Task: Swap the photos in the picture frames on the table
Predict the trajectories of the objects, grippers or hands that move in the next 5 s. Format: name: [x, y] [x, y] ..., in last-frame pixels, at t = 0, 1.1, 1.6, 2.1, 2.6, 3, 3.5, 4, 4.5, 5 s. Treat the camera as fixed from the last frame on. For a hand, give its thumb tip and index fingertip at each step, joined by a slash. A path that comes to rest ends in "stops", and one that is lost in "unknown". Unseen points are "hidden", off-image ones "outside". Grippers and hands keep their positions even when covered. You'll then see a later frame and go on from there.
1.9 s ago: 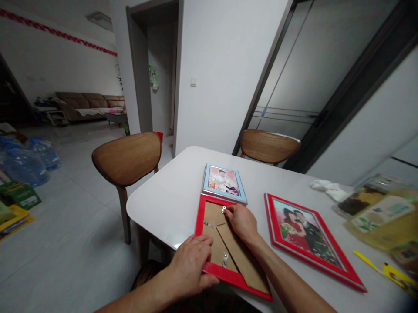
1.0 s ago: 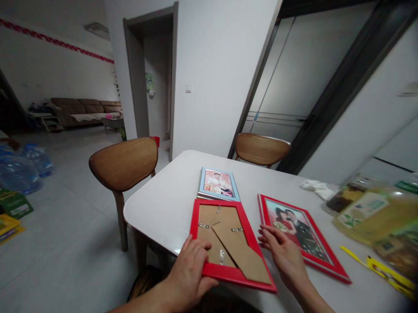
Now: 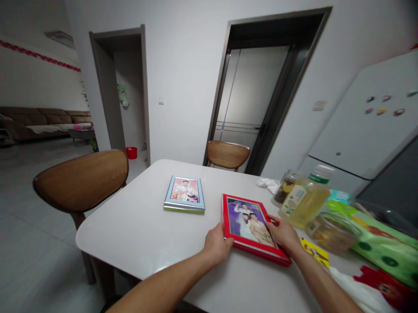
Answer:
light blue picture frame: [185, 191] [179, 225] [175, 251] [180, 256] [176, 253] [176, 254] [178, 254] [178, 253] [173, 273] [184, 255]
brown backing board of blue frame: hidden hidden [157, 252] [169, 253] [164, 250] [161, 251] [169, 254] [163, 250] [145, 243] [115, 244]
pink photo with cream backing paper: [185, 190] [180, 223] hidden hidden hidden hidden hidden hidden hidden [187, 252]
left hand: [232, 240]/[231, 228] [165, 225]/[166, 218] [183, 298]/[196, 280] [164, 264]/[168, 240] [153, 257]/[160, 232] [152, 258]/[159, 232] [152, 260]/[158, 233] [153, 258]/[158, 232] [147, 233]/[149, 237] [113, 239]/[113, 224]
right hand: [267, 221]/[267, 216] [181, 224]/[184, 212] [194, 244]/[197, 226] [198, 248]/[197, 238] [171, 246]/[171, 240] [167, 257]/[163, 250] [177, 225]/[176, 225] [178, 259]/[182, 243] [171, 241]/[171, 229] [203, 244]/[208, 230]

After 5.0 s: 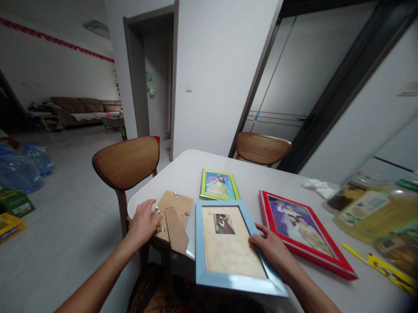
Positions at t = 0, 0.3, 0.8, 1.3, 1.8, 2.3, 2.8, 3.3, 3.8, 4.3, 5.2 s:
brown backing board of blue frame: [171, 220] [168, 216] [168, 216] [168, 216] [168, 216] [168, 216] [168, 216] [172, 220] [208, 226] [235, 235] [228, 233]
pink photo with cream backing paper: [229, 239] [222, 228] [192, 227] [192, 224] [225, 230] [228, 238] [227, 237] [221, 236] [228, 256] hidden hidden
left hand: [163, 215]/[160, 203] [247, 271]/[234, 220] [173, 241]/[172, 225] [186, 246]/[200, 231] [201, 230]/[200, 219] [210, 277]/[206, 241] [210, 278]/[206, 240] [156, 236]/[167, 223] [198, 246]/[209, 234] [232, 270]/[237, 262] [214, 279]/[213, 259]
right hand: [250, 235]/[251, 222] [239, 220]/[247, 202] [249, 242]/[251, 232] [219, 237]/[215, 229] [242, 225]/[237, 214] [242, 224]/[238, 214] [241, 222]/[239, 213] [221, 226]/[221, 215] [239, 232]/[228, 213] [256, 266]/[252, 236] [241, 247]/[236, 237]

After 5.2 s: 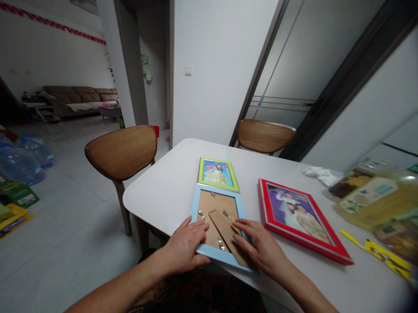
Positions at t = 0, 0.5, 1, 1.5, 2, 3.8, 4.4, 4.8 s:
light blue picture frame: [220, 224] [220, 226] [220, 226] [219, 224] [217, 226] [222, 205] [307, 205] [297, 210]
brown backing board of blue frame: [219, 224] [219, 225] [218, 225] [215, 221] [211, 222] [220, 203] hidden hidden
pink photo with cream backing paper: hidden hidden hidden hidden hidden hidden [308, 204] [298, 209]
left hand: [208, 266]/[207, 247] [211, 266]/[209, 245] [210, 264]/[209, 244] [209, 265]/[207, 246] [207, 264]/[206, 243] [207, 241]/[203, 232] [231, 212]/[231, 197] [225, 203]/[221, 187]
right hand: [236, 235]/[231, 226] [234, 217]/[233, 218] [236, 218]/[233, 219] [203, 212]/[202, 218] [216, 233]/[211, 234] [244, 207]/[238, 204] [331, 204]/[327, 207] [320, 205]/[321, 203]

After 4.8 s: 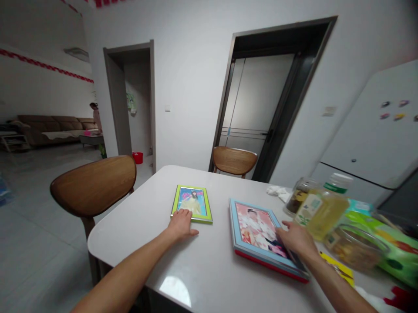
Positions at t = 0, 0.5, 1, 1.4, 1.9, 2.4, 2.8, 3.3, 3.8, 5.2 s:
lime green picture frame: [192, 203] [175, 259] [174, 248] [180, 249] [180, 245] [182, 248] [184, 250] [186, 249] [187, 262] [186, 243]
brown backing board of green frame: hidden hidden [154, 252] [162, 249] [161, 243] [168, 247] [171, 248] [168, 247] [157, 243] [100, 236]
blue photo with cream backing papers: [192, 203] [175, 257] hidden hidden hidden hidden hidden hidden hidden [173, 240]
left hand: [198, 233]/[194, 215] [158, 302]/[169, 293] [162, 268]/[149, 245] [155, 287]/[156, 284] [163, 283]/[163, 268] [162, 287]/[163, 268] [166, 288]/[167, 263] [169, 289]/[170, 260] [166, 252]/[164, 236] [192, 272]/[184, 234]
right hand: [275, 225]/[277, 223] [204, 260]/[207, 244] [174, 264]/[178, 237] [180, 261]/[178, 244] [173, 260]/[170, 262] [200, 242]/[196, 240] [188, 225]/[186, 227] [183, 235]/[185, 224] [188, 240]/[188, 233] [191, 232]/[191, 221]

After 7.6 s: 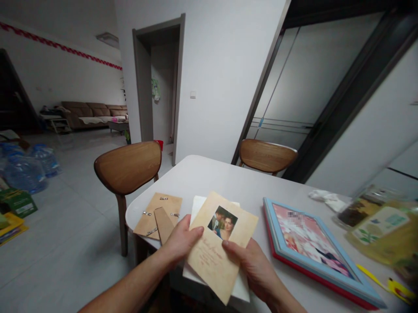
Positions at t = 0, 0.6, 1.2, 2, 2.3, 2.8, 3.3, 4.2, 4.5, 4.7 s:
lime green picture frame: [257, 285] [257, 285] [257, 285] [257, 285] [257, 285] [257, 285] [216, 234] [213, 237] [214, 232] [212, 229]
brown backing board of green frame: [159, 217] [159, 217] [159, 217] [159, 217] [159, 217] [159, 217] [159, 217] [197, 226] [213, 229] [211, 227]
blue photo with cream backing papers: [221, 243] [220, 243] [219, 243] [221, 242] [226, 240] [217, 231] [216, 229] [222, 214] hidden hidden
left hand: [203, 225]/[202, 218] [203, 246]/[209, 233] [204, 239]/[207, 226] [204, 238]/[212, 225] [206, 238]/[202, 213] [198, 240]/[200, 219] [197, 248]/[205, 224] [194, 254]/[195, 235] [211, 251]/[212, 251] [212, 267]/[209, 251]
right hand: [225, 240]/[219, 223] [228, 230]/[225, 216] [228, 227]/[218, 221] [232, 237]/[224, 230] [238, 237]/[234, 225] [228, 228]/[226, 217] [224, 226]/[231, 226] [215, 245]/[207, 230] [230, 247]/[222, 236] [224, 243]/[220, 235]

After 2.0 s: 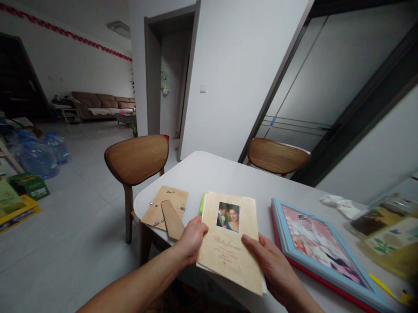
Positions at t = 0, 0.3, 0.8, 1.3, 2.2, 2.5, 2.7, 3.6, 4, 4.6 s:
lime green picture frame: [202, 205] [202, 205] [202, 205] [224, 230] [221, 233] [221, 228] [219, 225] stops
brown backing board of green frame: [167, 210] [167, 210] [167, 210] [167, 210] [207, 221] [221, 225] [220, 223] [217, 225] [218, 226] [216, 221]
blue photo with cream backing papers: [230, 238] [234, 237] [224, 227] [223, 226] [230, 212] hidden hidden hidden hidden hidden
left hand: [212, 233]/[220, 221] [213, 233]/[210, 209] [205, 234]/[207, 214] [202, 242]/[211, 220] [201, 247]/[202, 229] [217, 247]/[218, 246] [217, 261]/[215, 246] [207, 256]/[207, 242] [206, 255]/[208, 238] [206, 256]/[205, 245]
right hand: [241, 235]/[232, 227] [245, 235]/[241, 223] [235, 226]/[233, 214] [231, 224]/[237, 224] [222, 240]/[215, 226] [236, 244]/[229, 233] [230, 240]/[226, 231] [234, 220]/[231, 223] [235, 223]/[232, 226] [200, 218]/[199, 224]

